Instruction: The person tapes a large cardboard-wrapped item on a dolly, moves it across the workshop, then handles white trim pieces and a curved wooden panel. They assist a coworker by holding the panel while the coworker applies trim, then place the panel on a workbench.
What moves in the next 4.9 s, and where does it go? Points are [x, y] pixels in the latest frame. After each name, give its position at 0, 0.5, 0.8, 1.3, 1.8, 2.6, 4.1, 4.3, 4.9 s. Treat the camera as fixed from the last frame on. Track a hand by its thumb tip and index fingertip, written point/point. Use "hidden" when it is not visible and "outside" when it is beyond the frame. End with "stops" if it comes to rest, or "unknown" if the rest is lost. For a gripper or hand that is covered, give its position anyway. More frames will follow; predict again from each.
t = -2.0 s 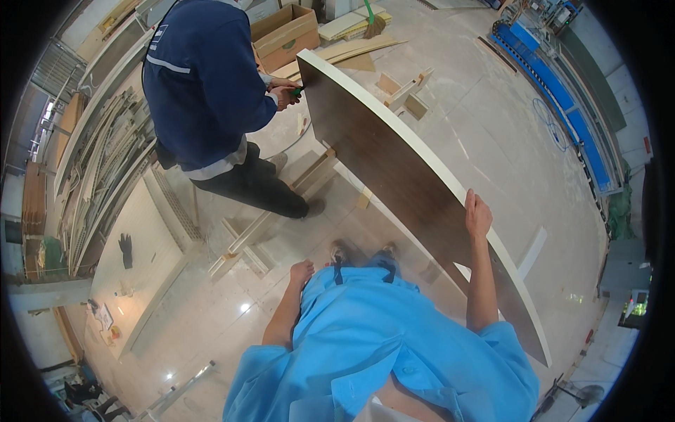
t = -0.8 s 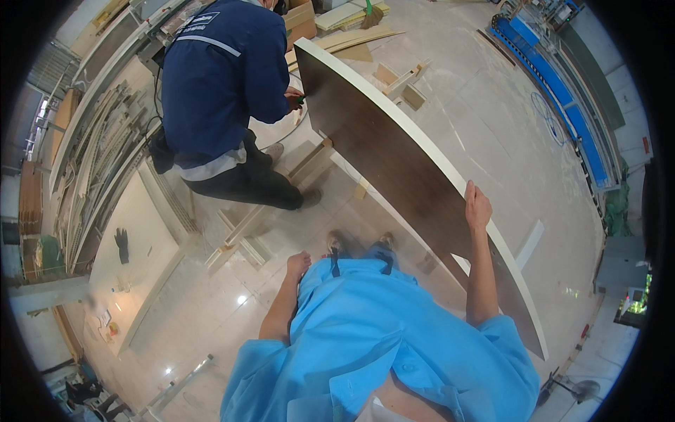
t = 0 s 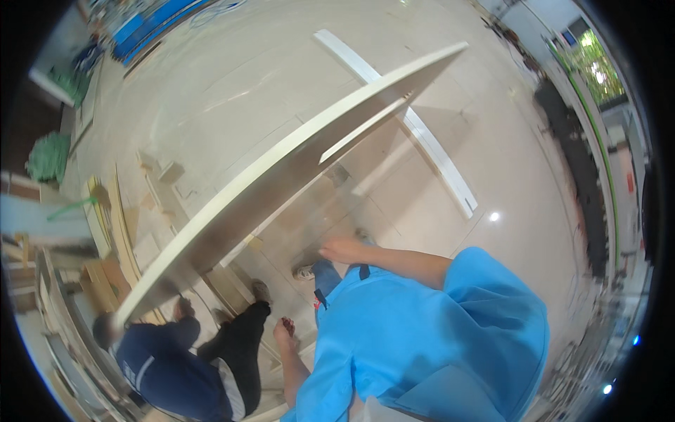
left hand: [278, 316]/[285, 317] [334, 239]/[334, 242] [411, 205]/[409, 211] [415, 159]/[412, 166] [460, 136]/[454, 141] [471, 96]/[474, 101] outside outside outside
right hand: [322, 252]/[326, 250] [437, 226]/[437, 231] [472, 236]/[468, 242] [473, 227]/[471, 229] [487, 182]/[482, 190] [500, 76]/[501, 83] [430, 8]/[430, 9] [431, 6]/[430, 7] outside

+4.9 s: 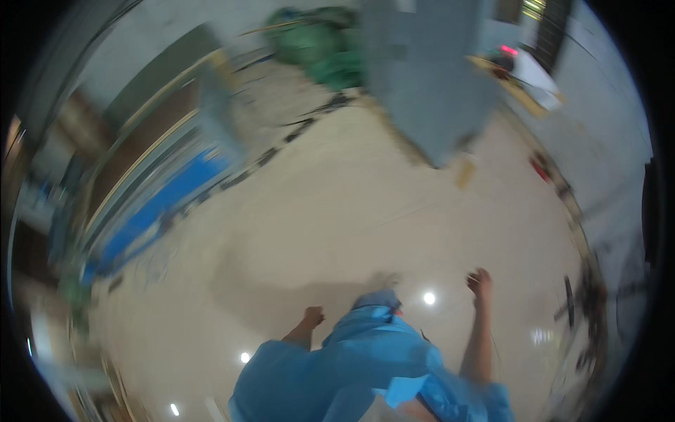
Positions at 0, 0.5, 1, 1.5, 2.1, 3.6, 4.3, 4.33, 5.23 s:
brown wooden door panel with white label: [139, 150] [139, 150] [139, 150] [139, 150] [139, 150] [139, 150] [139, 150] [139, 150] [165, 148]
white printed paper sheets: [536, 79] [536, 79] [533, 84] [537, 89] [534, 89] [520, 73] hidden hidden hidden
left hand: [322, 306]/[323, 312] [459, 143]/[453, 141] [518, 61]/[500, 52] [534, 104]/[534, 97] [535, 114]/[531, 104] [492, 102]/[489, 100] [264, 156]/[266, 160] [257, 159]/[261, 163] [200, 120]/[205, 119]
right hand: [480, 269]/[477, 268] [561, 160]/[555, 159] [561, 84]/[557, 84] [553, 74]/[548, 73] [535, 91]/[530, 79] [515, 56]/[513, 53] [281, 58]/[279, 59] [269, 63]/[267, 63] [202, 85]/[206, 87]

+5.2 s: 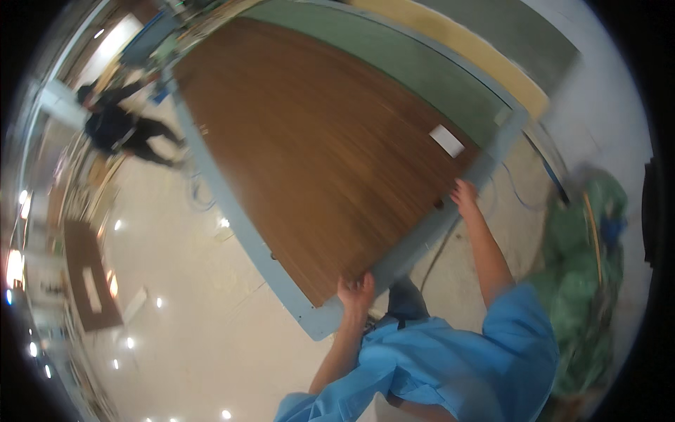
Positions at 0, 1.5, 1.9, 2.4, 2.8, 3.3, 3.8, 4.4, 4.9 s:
brown wooden door panel with white label: [311, 142] [296, 145] [297, 150] [297, 160] [282, 164] [258, 151] [239, 159] [167, 208] [130, 219]
left hand: [338, 275]/[351, 271] [365, 291]/[374, 282] [376, 302]/[380, 293] [374, 290]/[377, 279] [359, 306]/[361, 297] [334, 315]/[337, 303] [308, 320]/[321, 311] [194, 323]/[204, 317] [124, 318]/[131, 317]
right hand: [456, 177]/[457, 179] [471, 147]/[459, 152] [469, 143]/[455, 151] [467, 137]/[450, 145] [478, 150]/[457, 157] [457, 142]/[438, 160] [433, 149]/[416, 169] [314, 215]/[301, 224] [254, 246]/[251, 248]

